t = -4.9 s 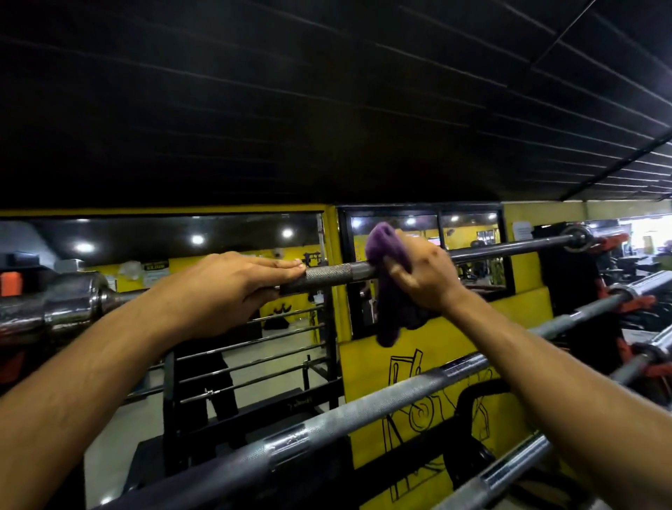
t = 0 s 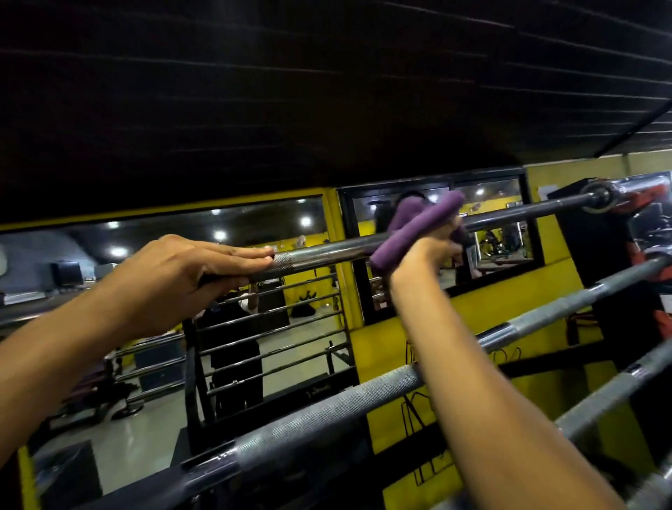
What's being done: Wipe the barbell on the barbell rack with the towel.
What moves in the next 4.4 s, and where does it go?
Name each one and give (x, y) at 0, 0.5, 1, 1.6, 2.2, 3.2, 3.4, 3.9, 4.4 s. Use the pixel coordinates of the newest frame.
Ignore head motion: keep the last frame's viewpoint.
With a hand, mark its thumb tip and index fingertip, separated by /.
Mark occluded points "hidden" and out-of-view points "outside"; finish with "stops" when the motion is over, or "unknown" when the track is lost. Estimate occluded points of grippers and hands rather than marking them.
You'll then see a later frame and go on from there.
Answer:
purple towel with black edging: hidden hidden (307, 262) (296, 321) (227, 287) (70, 323) (49, 337) (67, 329) outside
left hand: (249, 283)/(281, 256) (225, 286)/(256, 256) (183, 286)/(216, 255) (179, 287)/(211, 250) outside outside outside outside unknown

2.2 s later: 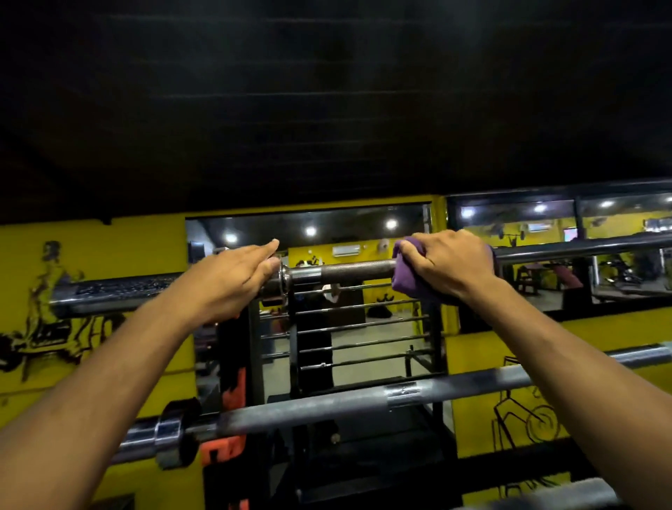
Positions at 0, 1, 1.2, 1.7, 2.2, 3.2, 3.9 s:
purple towel with black edging: (415, 273) (331, 283) (323, 289) (330, 286) (361, 340) hidden hidden
left hand: (275, 257)/(278, 234) (275, 261)/(285, 241) (270, 256)/(283, 241) (271, 258)/(282, 243) (216, 402)/(226, 336) unknown
right hand: (403, 237)/(413, 249) (301, 261)/(320, 265) (292, 266)/(306, 260) (296, 271)/(317, 275) (356, 290)/(359, 304) unknown

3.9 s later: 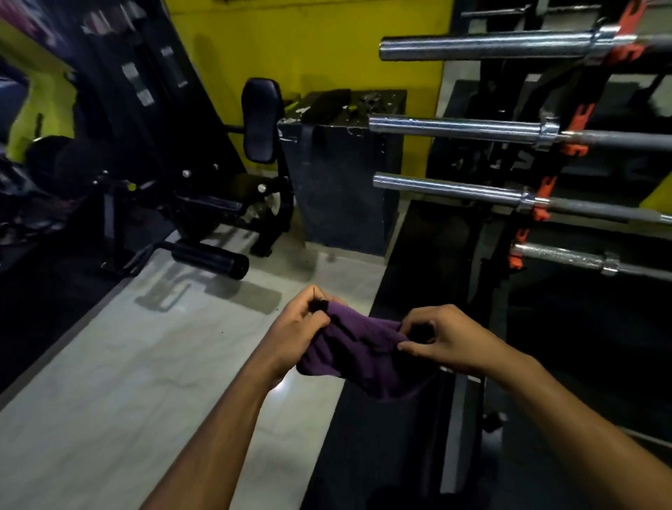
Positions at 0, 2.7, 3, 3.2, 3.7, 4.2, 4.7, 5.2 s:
purple towel with black edging: (362, 349) hidden outside outside outside outside outside outside

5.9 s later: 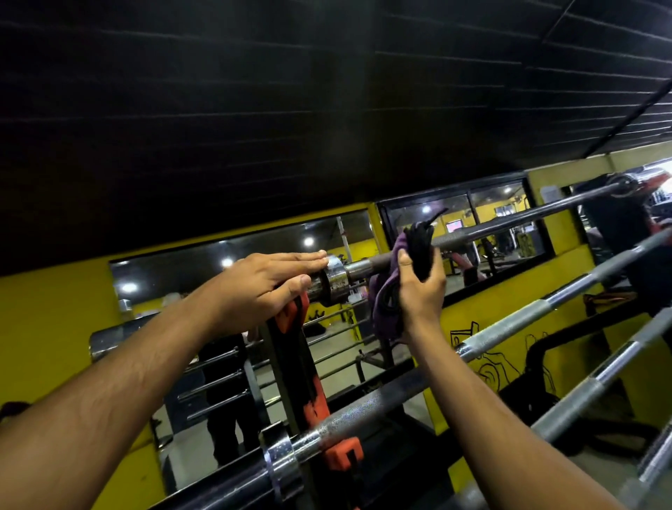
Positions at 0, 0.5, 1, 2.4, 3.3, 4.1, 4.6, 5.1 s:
purple towel with black edging: (401, 279) (349, 315) (382, 275) (340, 303) (339, 351) (323, 318) (335, 381) (326, 370)
left hand: (307, 275)/(332, 256) (274, 282)/(295, 271) (262, 289)/(286, 276) (254, 301)/(277, 276) (252, 299)/(273, 276) (230, 317)/(250, 283) stops
right hand: (398, 253)/(406, 247) (352, 296)/(357, 282) (359, 265)/(366, 251) (337, 325)/(336, 312) (353, 303)/(342, 316) (308, 287)/(304, 285) (336, 335)/(333, 344) (317, 320)/(324, 328)

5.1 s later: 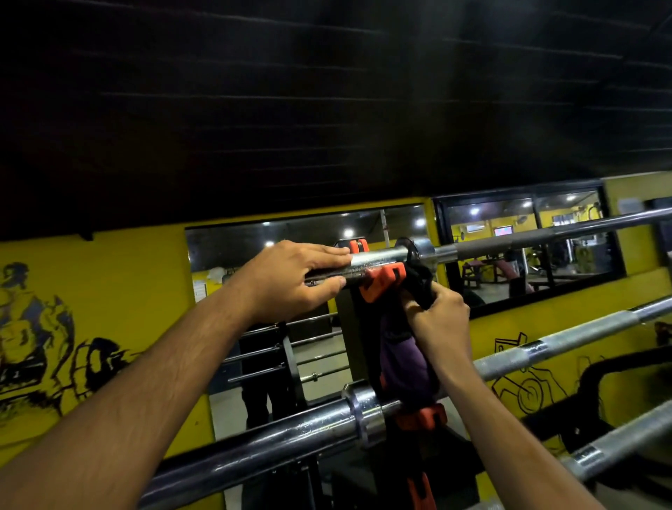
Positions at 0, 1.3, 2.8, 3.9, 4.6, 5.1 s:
purple towel with black edging: (407, 342) (377, 223) (296, 288) (307, 259) (275, 369) (256, 344)
left hand: (340, 278)/(353, 253) (283, 304)/(298, 259) (156, 472)/(199, 435) (155, 482)/(196, 431) (141, 496)/(184, 444) outside/(163, 458)
right hand: (402, 294)/(409, 303) (359, 169)/(366, 169) (222, 271)/(237, 264) (254, 247)/(270, 251) (305, 335)/(294, 322) unknown

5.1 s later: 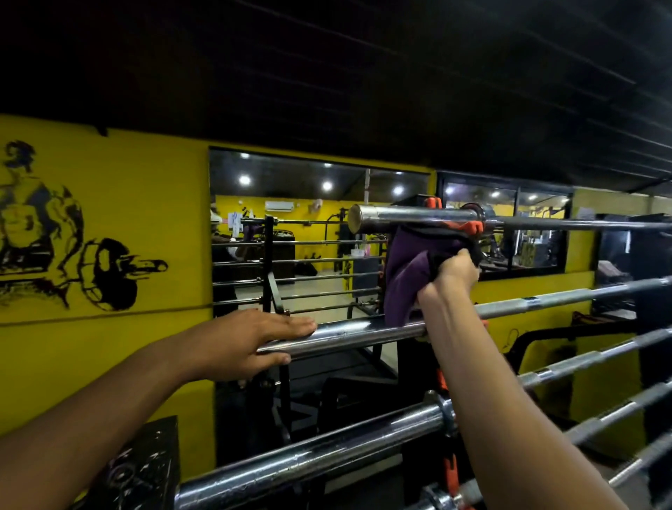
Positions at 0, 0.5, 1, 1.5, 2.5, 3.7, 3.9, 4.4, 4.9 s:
purple towel with black edging: (370, 261) (348, 248) (400, 245) (357, 281) (388, 321) (401, 219) (403, 230) (345, 230) (433, 310)
left hand: (293, 356)/(322, 322) (296, 355)/(323, 323) (292, 356)/(322, 324) (296, 358)/(318, 326) (374, 277)/(360, 250) (340, 344)/(351, 311) (340, 338)/(351, 311) (332, 340)/(349, 312) (348, 342)/(355, 319)

